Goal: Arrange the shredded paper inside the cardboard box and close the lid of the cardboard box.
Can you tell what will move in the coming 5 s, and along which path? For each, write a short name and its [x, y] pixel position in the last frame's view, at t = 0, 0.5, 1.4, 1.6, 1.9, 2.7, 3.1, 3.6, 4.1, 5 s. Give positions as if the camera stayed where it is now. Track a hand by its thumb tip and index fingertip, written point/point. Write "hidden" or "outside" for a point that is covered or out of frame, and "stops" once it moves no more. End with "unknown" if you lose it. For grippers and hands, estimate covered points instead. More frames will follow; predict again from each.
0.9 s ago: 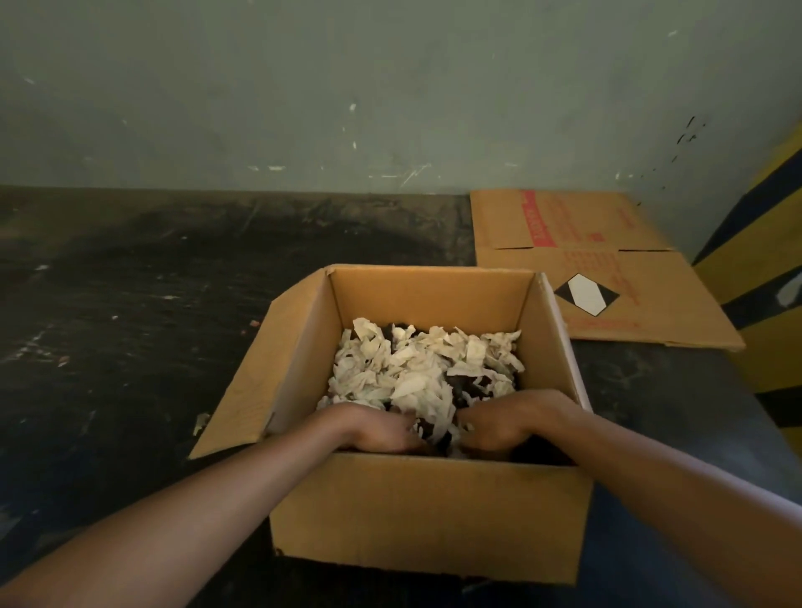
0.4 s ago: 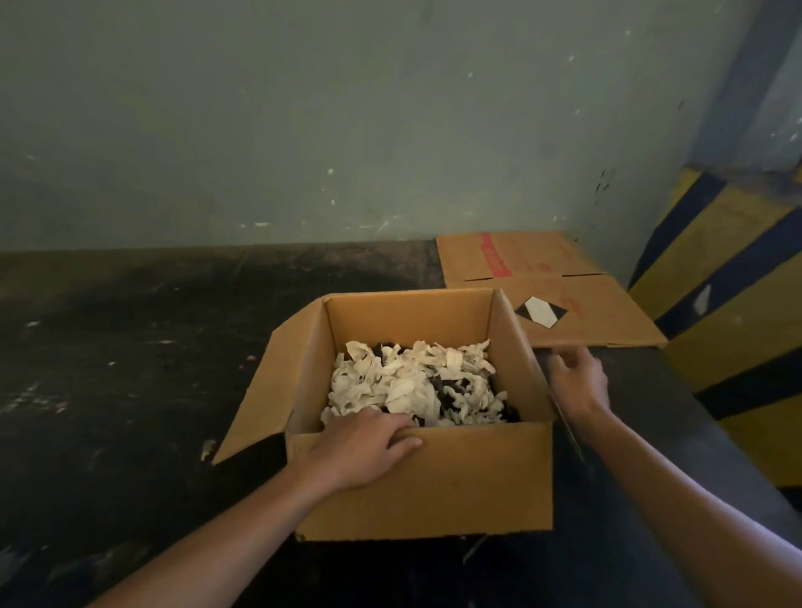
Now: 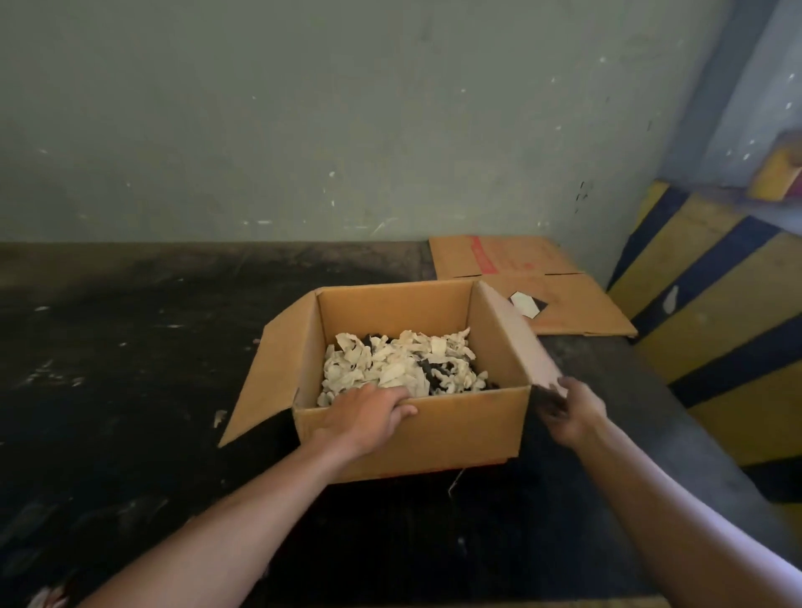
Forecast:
brown cardboard box with flaps: [407, 374] [408, 387] [409, 392] [411, 390] [413, 393] [406, 381] [403, 373] [404, 373] [403, 370] [402, 377]
left hand: [416, 404]/[409, 406] [353, 404]/[352, 390] [315, 368]/[290, 337] [360, 400]/[361, 382] [353, 408]/[360, 393] [306, 326]/[302, 326] [353, 337]/[331, 324] [357, 333]/[327, 322] [357, 334]/[317, 321] [344, 350]/[322, 330]
right hand: [555, 378]/[561, 388] [470, 366]/[482, 329] [505, 403]/[485, 376] [539, 421]/[504, 370] [527, 429]/[512, 376] [503, 353]/[514, 339] [481, 330]/[493, 329] [466, 260]/[471, 283] [491, 240]/[485, 252] [446, 331]/[456, 313]

